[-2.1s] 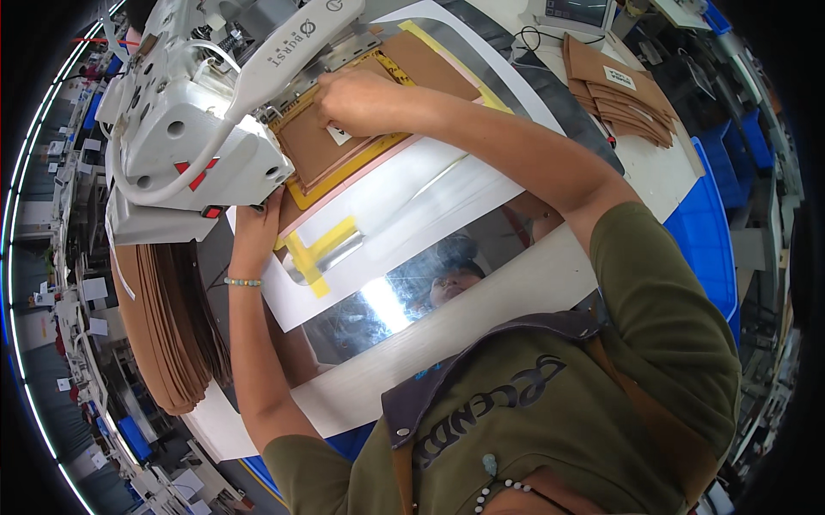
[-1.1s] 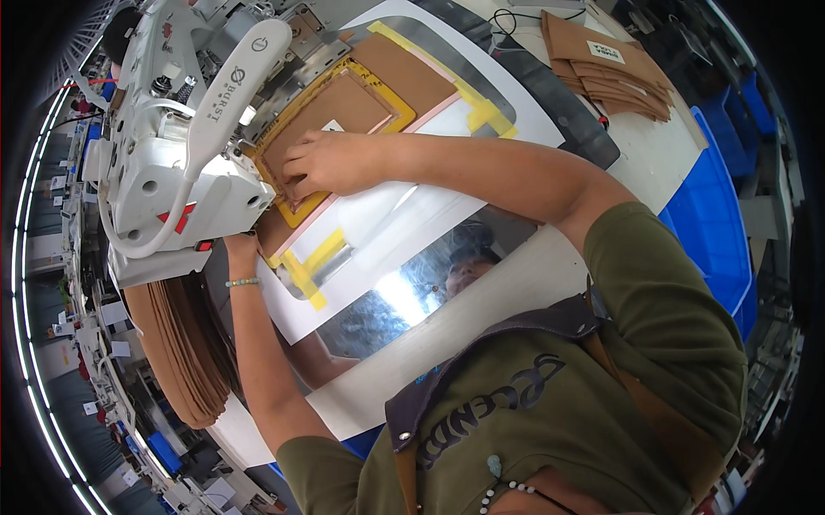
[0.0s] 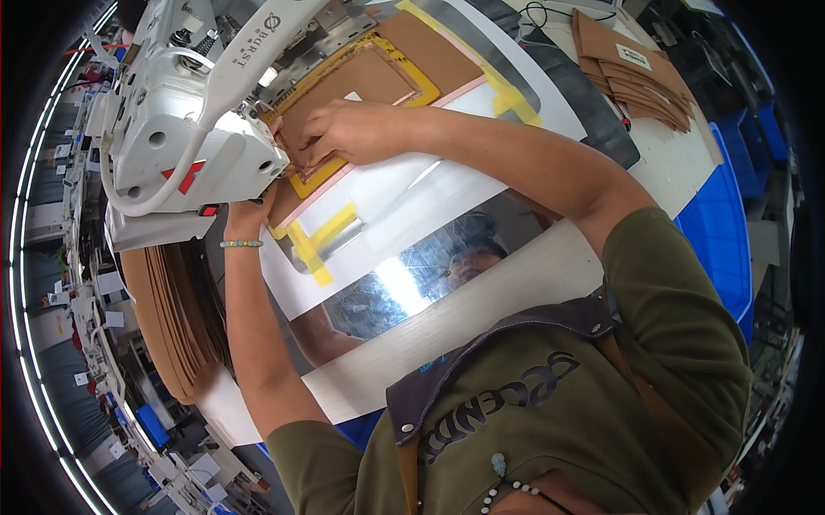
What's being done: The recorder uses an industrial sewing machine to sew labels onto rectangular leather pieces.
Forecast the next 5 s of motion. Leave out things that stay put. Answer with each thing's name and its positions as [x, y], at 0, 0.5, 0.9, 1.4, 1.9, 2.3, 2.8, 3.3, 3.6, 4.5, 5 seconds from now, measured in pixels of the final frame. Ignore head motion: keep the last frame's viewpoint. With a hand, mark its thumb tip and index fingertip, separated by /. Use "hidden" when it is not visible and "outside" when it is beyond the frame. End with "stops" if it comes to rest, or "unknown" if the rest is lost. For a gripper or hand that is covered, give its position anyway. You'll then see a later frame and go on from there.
small brown leather piece with white label: [342, 100] [353, 95] [356, 94] [360, 129] [381, 154] [384, 154] [383, 155] [374, 156] stops
large brown leather panel: [376, 82] [376, 82] [376, 82] [376, 82] [376, 82] [384, 161] [377, 163] [361, 168] [358, 168] [380, 149] [393, 143]
left hand: [268, 177]/[269, 156] [280, 163]/[279, 140] [269, 171]/[268, 155] [256, 195]/[260, 180] [283, 211]/[282, 193] [332, 212]/[334, 181] [348, 210]/[351, 172] [352, 210]/[349, 171] [354, 209]/[349, 172] [396, 178]/[387, 141] [403, 159]/[397, 128]
right hand: [334, 153]/[312, 166] [335, 151]/[313, 164] [324, 131]/[302, 138] [331, 152]/[309, 158] [351, 168]/[328, 176] [439, 114]/[415, 102] [435, 115]/[411, 100] [439, 112]/[413, 97] [436, 113]/[410, 99] [428, 122]/[408, 105] [425, 126]/[410, 111]

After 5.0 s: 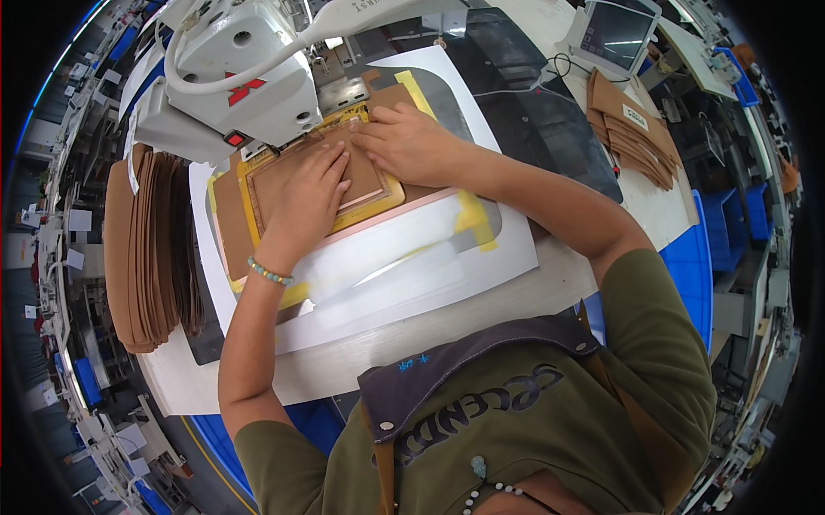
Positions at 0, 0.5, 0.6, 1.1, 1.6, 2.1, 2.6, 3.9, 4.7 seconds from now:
large brown leather panel: [313, 180] [307, 180] [306, 180] [307, 183] [308, 179] [310, 174] [320, 157] [323, 152] [368, 117]
left hand: [345, 184]/[347, 155] [342, 172]/[346, 146] [341, 172]/[344, 148] [340, 230]/[348, 194] [341, 228]/[352, 189] [338, 221]/[346, 186] [330, 206]/[334, 176] [231, 174]/[224, 176] [272, 166]/[263, 150]
right hand: [371, 157]/[361, 141] [380, 160]/[360, 141] [390, 157]/[370, 139] [369, 176]/[351, 159] [367, 177]/[352, 159] [391, 141]/[381, 127] [402, 147]/[391, 136] [455, 198]/[438, 187] [387, 212]/[392, 194]

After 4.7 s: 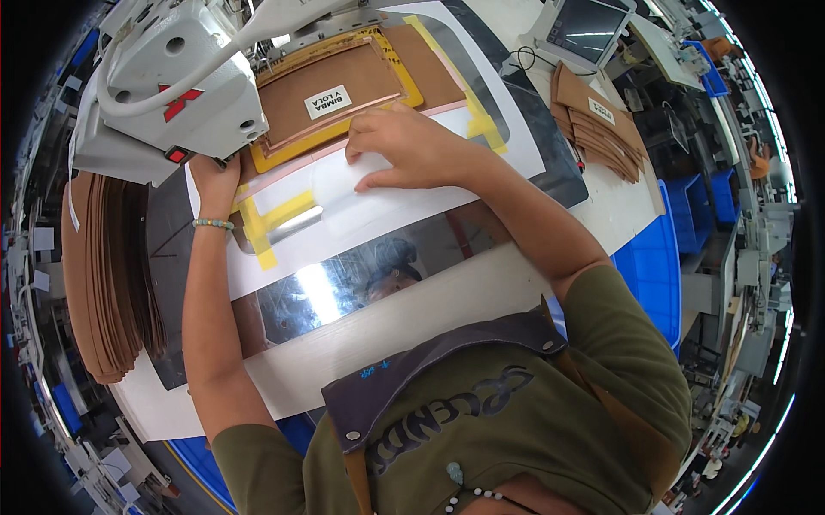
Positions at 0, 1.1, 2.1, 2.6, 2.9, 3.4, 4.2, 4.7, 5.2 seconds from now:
small brown leather piece with white label: [325, 94] [235, 466] hidden hidden hidden hidden hidden hidden hidden
large brown leather panel: [333, 100] [222, 450] hidden hidden hidden hidden hidden hidden hidden
thin white backing sheet: [380, 178] [349, 169] [302, 159] [266, 108] [253, 108] [276, 100] [281, 99] [276, 101] [265, 109]
left hand: [233, 151]/[223, 135] [245, 506]/[249, 502] [212, 223]/[212, 208] [239, 203]/[223, 170] [240, 204]/[223, 167] [241, 201]/[225, 167] [244, 202]/[226, 165] [248, 202]/[227, 165] [251, 200]/[229, 164]
right hand: [359, 182]/[364, 163] [341, 168]/[343, 158] [294, 140]/[297, 136] [285, 112]/[302, 107] [262, 132]/[281, 126] [322, 90]/[327, 89] [329, 70]/[326, 75] [335, 89]/[329, 97] [269, 108]/[265, 120]

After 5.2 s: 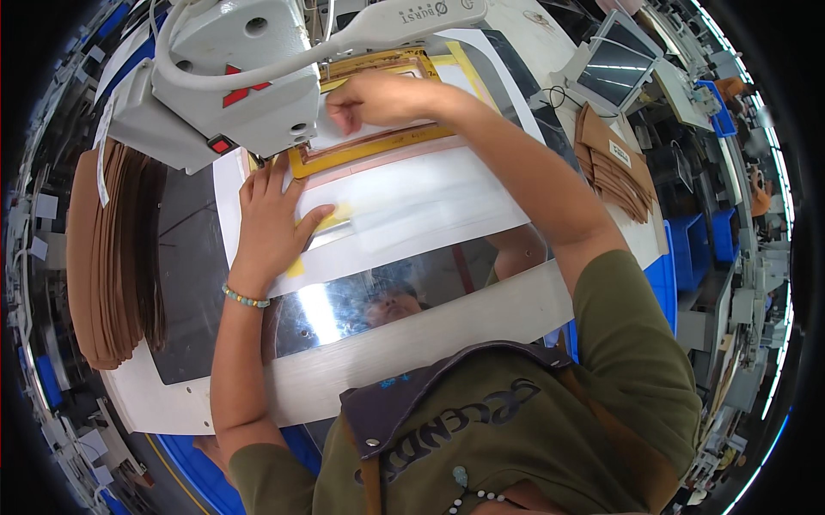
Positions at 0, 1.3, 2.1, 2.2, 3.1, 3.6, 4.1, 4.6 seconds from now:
large brown leather panel: hidden [81, 244] [195, 232] [194, 235] [364, 118] [386, 116] stops
left hand: [323, 208]/[301, 166] [82, 224]/[82, 221] [198, 307]/[193, 288] [193, 314]/[188, 298] [251, 211]/[261, 186] [263, 219]/[274, 189] [268, 216]/[271, 180] [268, 214]/[270, 187]
right hand: [358, 119]/[350, 129] [458, 95]/[445, 97] [306, 223]/[293, 215] [301, 224]/[290, 218] [469, 145]/[468, 142] [501, 144]/[492, 128] [485, 156]/[482, 129] [488, 155]/[487, 132]

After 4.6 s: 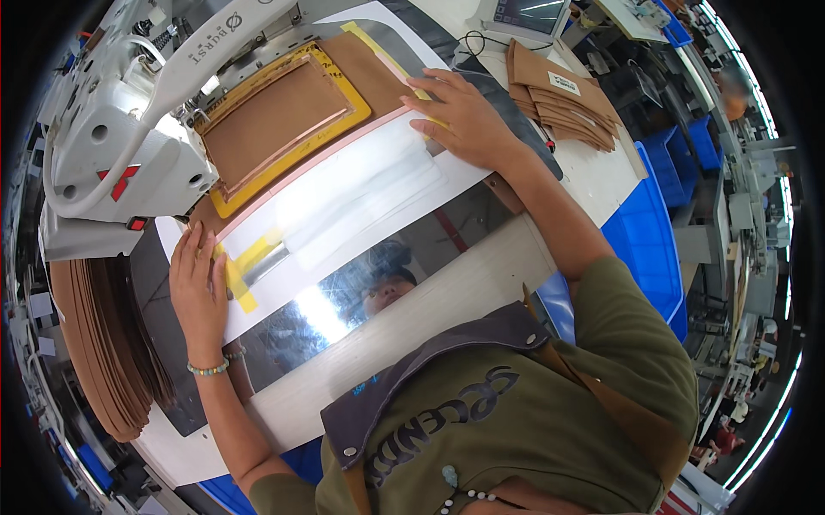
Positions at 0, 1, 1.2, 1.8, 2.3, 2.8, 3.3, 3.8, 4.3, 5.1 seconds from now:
large brown leather panel: [284, 126] [267, 131] [279, 127] [286, 126] [313, 102] stops
small brown leather piece with white label: [561, 82] [561, 82] [561, 82] [561, 82] [550, 78] [353, 67] [254, 143] [274, 122] [277, 117] [270, 116]
left hand: [217, 257]/[210, 231] [211, 259]/[200, 242] [211, 263]/[201, 241] [200, 271]/[194, 247] [446, 513]/[486, 473] [417, 499]/[444, 480] [189, 218]/[188, 210] [211, 177]/[215, 153] [208, 177]/[215, 150] [196, 189]/[201, 174]
right hand: [413, 127]/[407, 103] [420, 122]/[409, 101] [420, 121]/[410, 100] [425, 109]/[420, 91] [554, 75]/[563, 76] [364, 57]/[357, 52] [262, 129]/[253, 132] [269, 169]/[237, 185] [270, 171]/[236, 185] [259, 170]/[232, 183]

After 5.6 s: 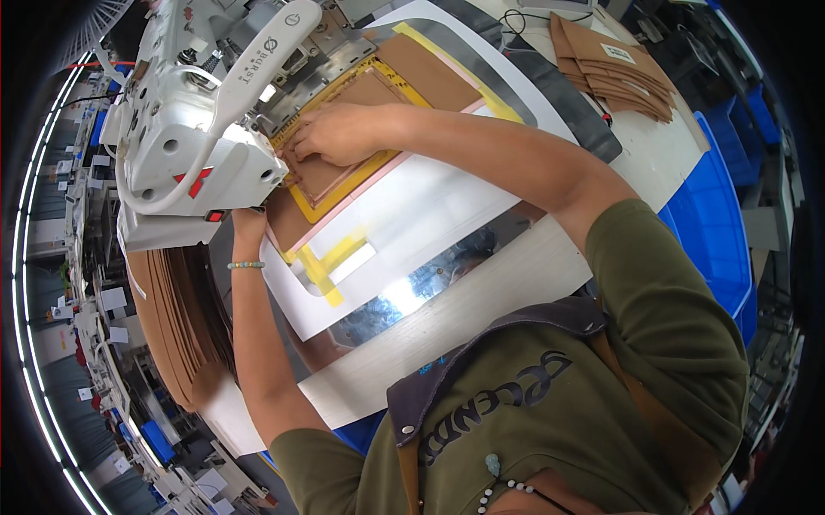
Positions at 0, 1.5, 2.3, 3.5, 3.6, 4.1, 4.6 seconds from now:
large brown leather panel: [367, 108] [369, 171] [337, 188] [290, 237] [285, 241] [283, 246] [275, 251]
small brown leather piece with white label: [346, 133] [372, 165] [345, 180] [294, 231] [289, 235] [285, 239] [283, 240]
left hand: [259, 191]/[259, 180] [346, 217]/[344, 181] [364, 212]/[358, 178] [328, 215]/[319, 189] [325, 215]/[317, 189] [301, 258]/[295, 227] [339, 277]/[328, 232]
right hand: [325, 154]/[304, 156] [419, 128]/[401, 113] [400, 146]/[384, 130] [341, 200]/[327, 181] [339, 204]/[320, 184] [385, 173]/[366, 154] [347, 223]/[328, 202]

